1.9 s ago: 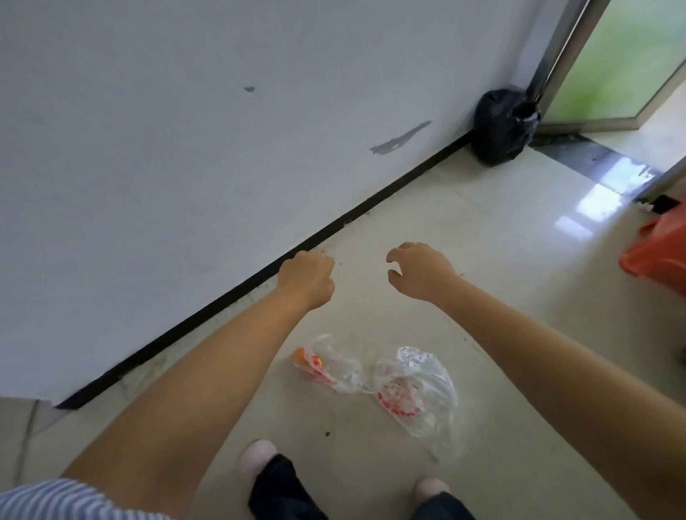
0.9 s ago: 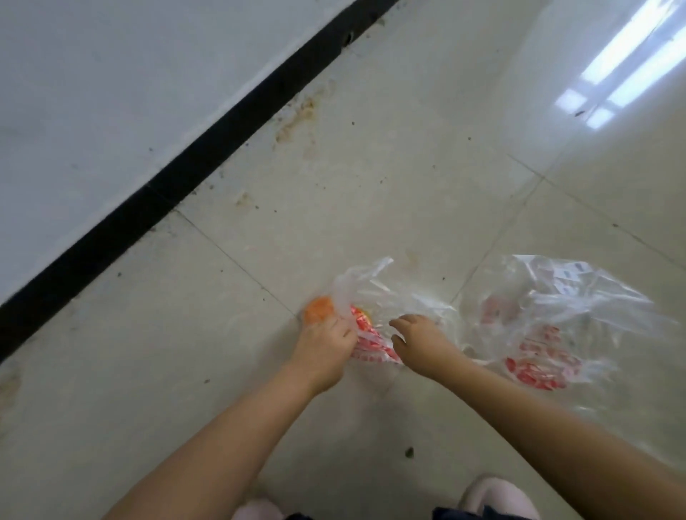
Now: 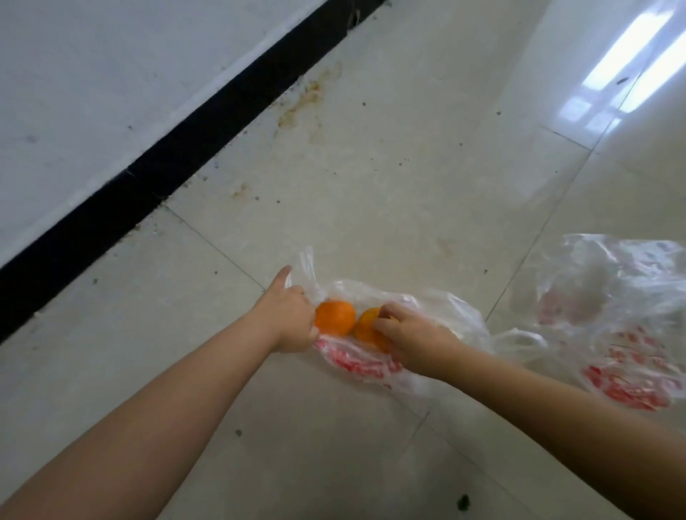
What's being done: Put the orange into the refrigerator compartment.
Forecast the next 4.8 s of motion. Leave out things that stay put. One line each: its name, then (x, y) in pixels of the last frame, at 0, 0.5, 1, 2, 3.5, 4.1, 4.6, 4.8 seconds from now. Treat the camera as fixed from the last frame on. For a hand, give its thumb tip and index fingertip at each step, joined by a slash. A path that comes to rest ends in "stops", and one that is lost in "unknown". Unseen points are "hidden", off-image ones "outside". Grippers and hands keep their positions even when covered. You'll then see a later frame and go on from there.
orange: (336, 317) (342, 323) (363, 301) hidden hidden hidden hidden hidden
orange: (373, 328) (390, 340) (450, 304) hidden hidden hidden hidden hidden
left hand: (319, 319)/(300, 317) (337, 333)/(355, 291) (383, 334)/(370, 261) unknown
right hand: (386, 338)/(365, 318) (389, 360)/(369, 310) (445, 330)/(430, 268) unknown

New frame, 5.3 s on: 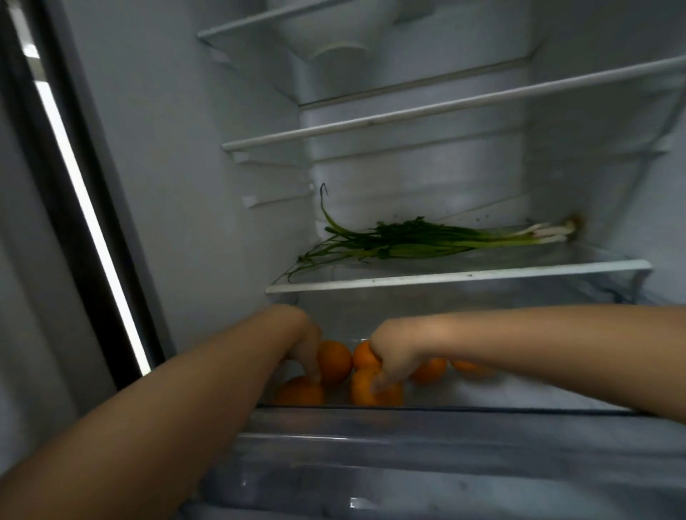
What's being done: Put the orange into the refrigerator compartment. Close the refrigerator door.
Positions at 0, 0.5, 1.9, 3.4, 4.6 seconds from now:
orange: (299, 396) (296, 455) (296, 455) hidden hidden
orange: (376, 390) (368, 431) hidden hidden hidden
clear refrigerator drawer: (445, 450) (445, 450) (440, 344) (402, 336) (402, 336)
left refrigerator door: (27, 311) (27, 311) (27, 311) (27, 311) outside
left hand: (324, 372)/(302, 355) (393, 338)/(371, 349) (433, 335)/(430, 294) unknown
right hand: (368, 386)/(399, 374) (499, 414)/(526, 425) (563, 323)/(554, 298) unknown

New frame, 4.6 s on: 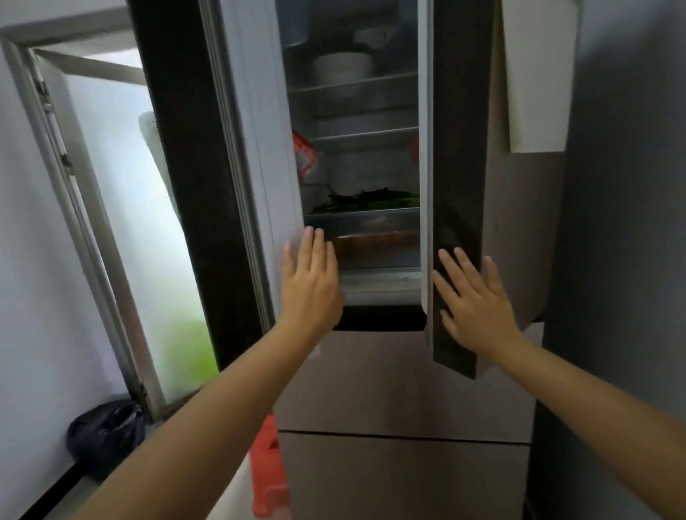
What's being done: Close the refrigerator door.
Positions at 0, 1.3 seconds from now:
left refrigerator door: (230, 182) (305, 180)
left hand: (335, 273)/(325, 228) (347, 252)/(360, 224)
right hand: (448, 315)/(435, 270) (395, 250)/(406, 219)

